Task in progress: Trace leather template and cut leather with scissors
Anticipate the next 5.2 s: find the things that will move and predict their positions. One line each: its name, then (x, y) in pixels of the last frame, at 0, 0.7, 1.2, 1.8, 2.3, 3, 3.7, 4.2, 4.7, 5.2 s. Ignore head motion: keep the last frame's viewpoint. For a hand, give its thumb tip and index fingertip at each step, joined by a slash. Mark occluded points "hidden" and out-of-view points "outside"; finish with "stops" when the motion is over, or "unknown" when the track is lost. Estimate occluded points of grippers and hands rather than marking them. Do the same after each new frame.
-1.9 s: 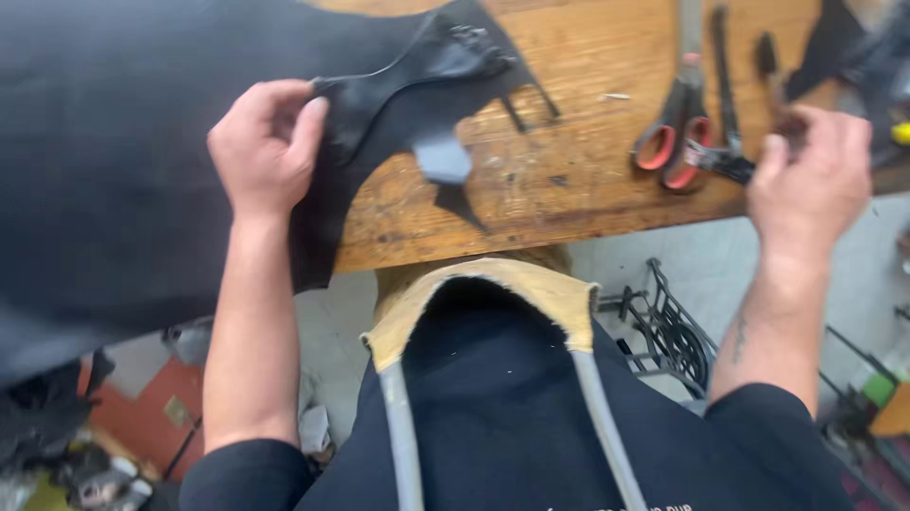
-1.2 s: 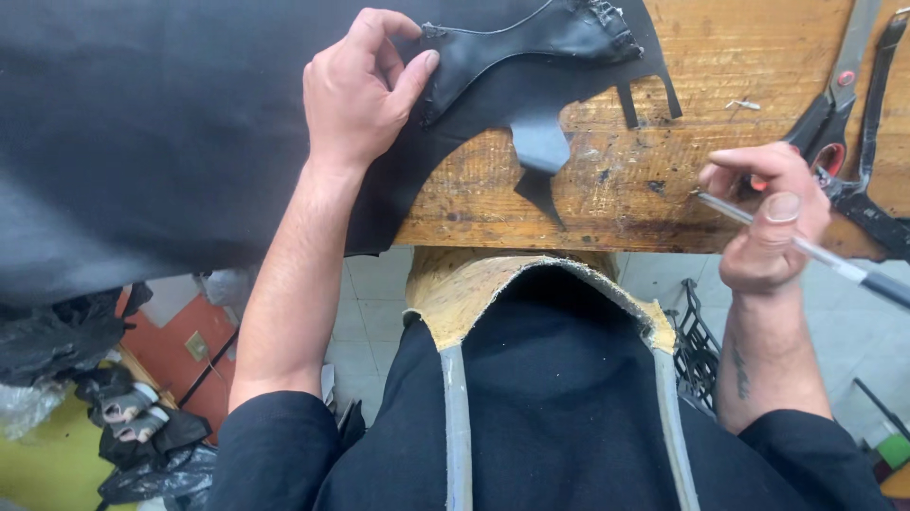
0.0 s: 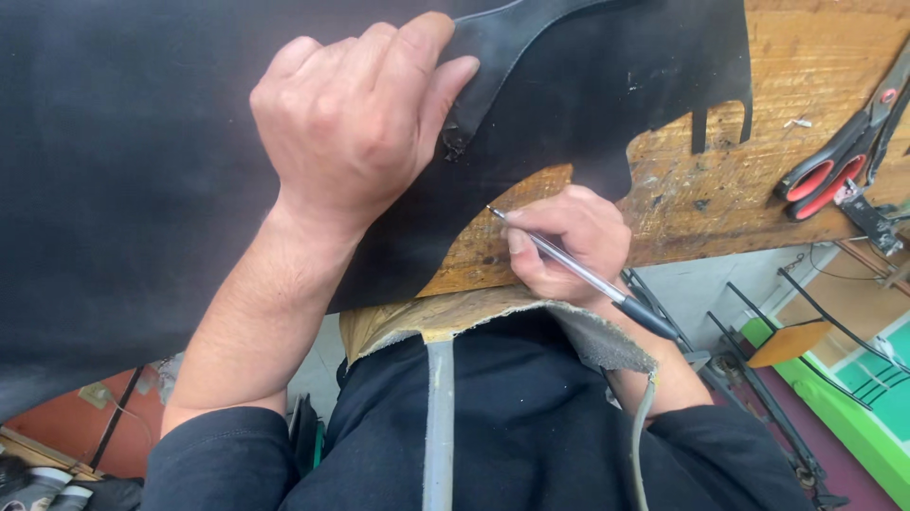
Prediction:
clear ballpoint pen with black cap: (583, 273) (573, 267) (575, 267) (655, 270) (767, 215) (758, 187) (769, 187) (784, 187) (816, 201) (820, 185)
worn black leather template piece: (500, 35) (488, 37) (488, 38) (519, 19) outside outside (537, 1) (536, 6) (548, 9) outside
left hand: (469, 59)/(431, 40) (454, 41)/(428, 14) (460, 43)/(427, 15) (474, 34)/(438, 17) (457, 33)/(430, 19) (434, 37)/(406, 28) (432, 42)/(404, 33) (428, 46)/(397, 38) (435, 44)/(410, 36) (759, 105)/(746, 50)
right hand: (513, 225)/(507, 220) (502, 220)/(508, 209) (500, 220)/(505, 211) (581, 216)/(586, 207) (731, 148)/(731, 146) (711, 122)/(706, 119) (723, 122)/(724, 120) (744, 119)/(746, 122) (790, 161)/(783, 151) (748, 114)/(734, 110)

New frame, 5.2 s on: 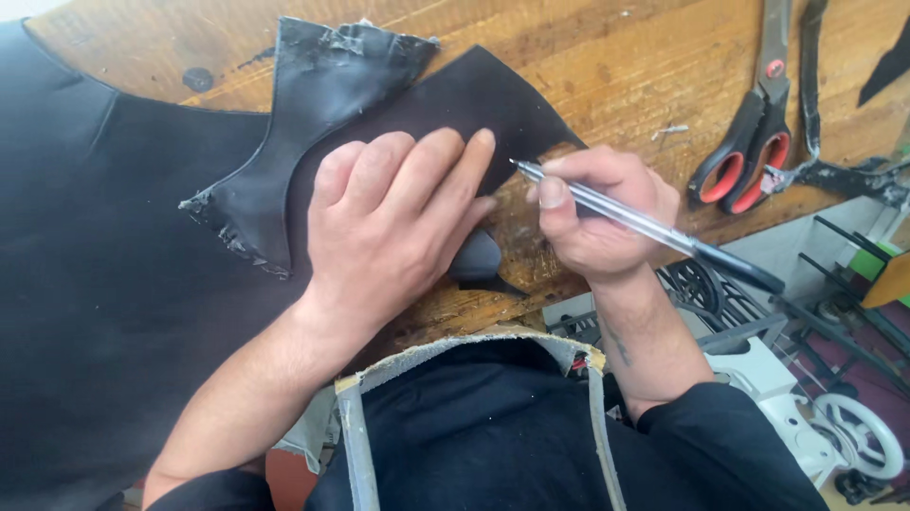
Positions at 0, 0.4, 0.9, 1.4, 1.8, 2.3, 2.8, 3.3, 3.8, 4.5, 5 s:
clear ballpoint pen with black cap: (647, 227) (630, 229) (636, 220) (625, 224) (645, 209) (642, 204) (640, 199) (632, 200) (626, 206) (608, 219) (602, 213)
left hand: (496, 197)/(482, 136) (491, 186)/(472, 118) (490, 180)/(470, 112) (484, 179)/(468, 113) (475, 177)/(468, 112) (472, 179)/(464, 113) (470, 178)/(463, 111) stops
right hand: (544, 173)/(547, 161) (525, 179)/(536, 172) (537, 165)/(544, 160) (532, 171)/(537, 165) (555, 153)/(569, 146) (556, 153)/(568, 144) (557, 150)/(574, 143) (554, 153)/(572, 145) (547, 159)/(562, 151) (521, 174)/(531, 168) (516, 174)/(526, 165)

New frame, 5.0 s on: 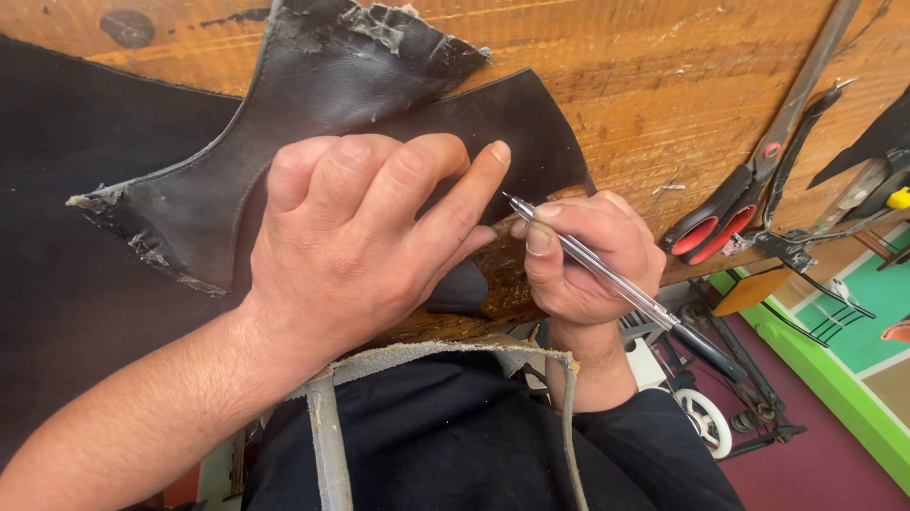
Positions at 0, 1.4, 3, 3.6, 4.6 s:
clear ballpoint pen with black cap: (626, 287) (674, 277) outside outside outside
left hand: (500, 235)/(494, 147) (513, 253)/(502, 156) (571, 291)/(555, 243) (506, 385)/(492, 336) (168, 390)/outside
right hand: (537, 223)/(544, 211) (604, 205)/(610, 195) (530, 70)/(530, 68) outside (568, 74)/(565, 61)

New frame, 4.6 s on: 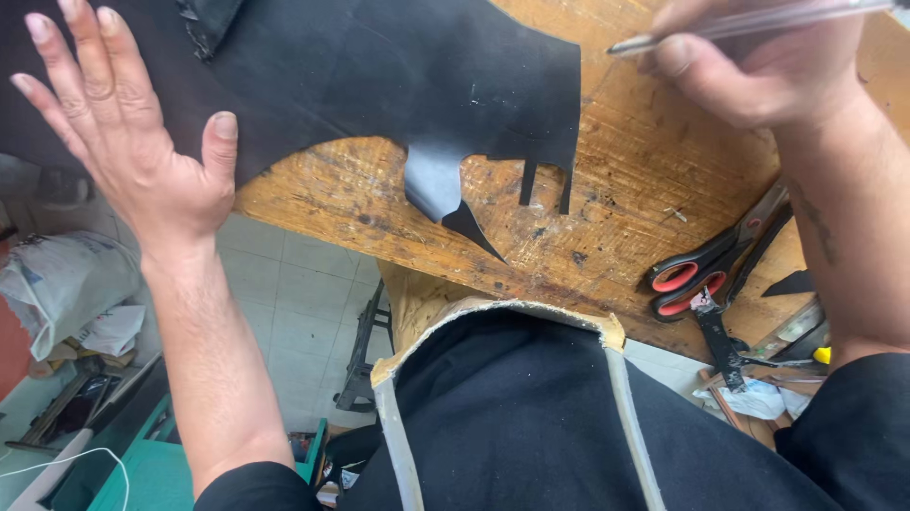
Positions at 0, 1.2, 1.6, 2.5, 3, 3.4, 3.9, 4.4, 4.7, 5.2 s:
clear ballpoint pen with black cap: (761, 20) (726, 71) (713, 77) (711, 78) (709, 78) (709, 73) (712, 77) (710, 78) (711, 77) (646, 4)
left hand: (231, 120)/(111, 23) (521, 185)/(552, 159) (524, 185)/(553, 160) (526, 180)/(554, 156) (525, 179)/(554, 155) (522, 177)/(552, 154) (526, 179)/(554, 155) (524, 178)/(553, 158) (524, 180)/(554, 157) (511, 208)/(554, 175)
right hand: (661, 45)/(658, 48) (595, 118)/(598, 107) (589, 120)/(590, 111) (589, 117)/(590, 112) (585, 114)/(592, 110) (579, 102)/(584, 98) (580, 102)/(583, 97) (581, 111)/(584, 107) (581, 105)/(585, 105) outside/(643, 45)

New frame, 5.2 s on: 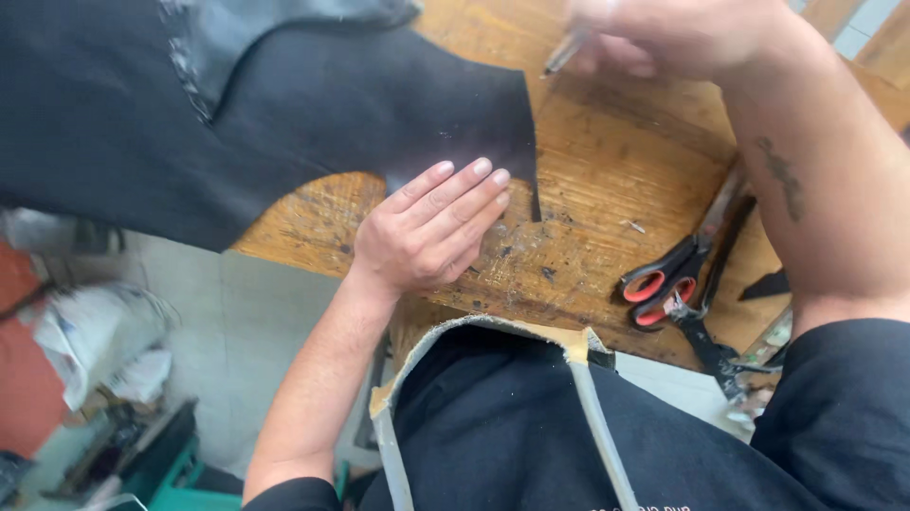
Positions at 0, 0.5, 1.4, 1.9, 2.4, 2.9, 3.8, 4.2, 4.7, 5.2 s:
clear ballpoint pen with black cap: (574, 43) (582, 443) (715, 496) (711, 439) (641, 315) (700, 383) (610, 41) (618, 65) (607, 81) (610, 91)
small white paper scrap: hidden hidden hidden (568, 243) (573, 247) (584, 242) (606, 229) stops
left hand: (471, 225)/(508, 193) (498, 291)/(516, 261) (903, 345)/outside (571, 266)/(601, 238) (548, 292)/(556, 282) (552, 289)/(567, 274) (498, 239)/(485, 193) (521, 224)/(502, 170) (507, 217)/(501, 168) (505, 212)/(504, 166)
right hand: (574, 12)/(580, 76) (515, 430)/(516, 419) (693, 462)/(697, 455) (650, 412)/(640, 394) (589, 276)/(589, 273) (647, 322)/(646, 304) (485, 84)/(489, 91) (515, 130)/(529, 123) (507, 137)/(514, 130) (511, 142)/(512, 133)

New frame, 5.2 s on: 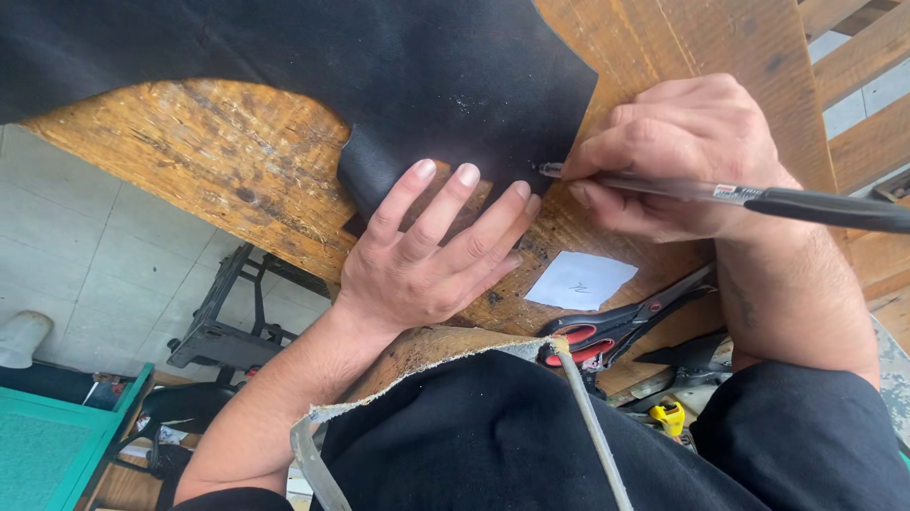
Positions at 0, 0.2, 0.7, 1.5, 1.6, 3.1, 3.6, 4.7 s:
clear ballpoint pen with black cap: (725, 193) (726, 181) (726, 181) (731, 171) (729, 171) (762, 105) (753, 92) (744, 90)
right hand: (569, 184)/(569, 169) (572, 159)/(577, 154) (570, 166)/(572, 156) (576, 148)/(578, 140) (574, 155)/(577, 147) (626, 104)/(630, 94) (590, 108)/(597, 112) (596, 90)/(588, 87)

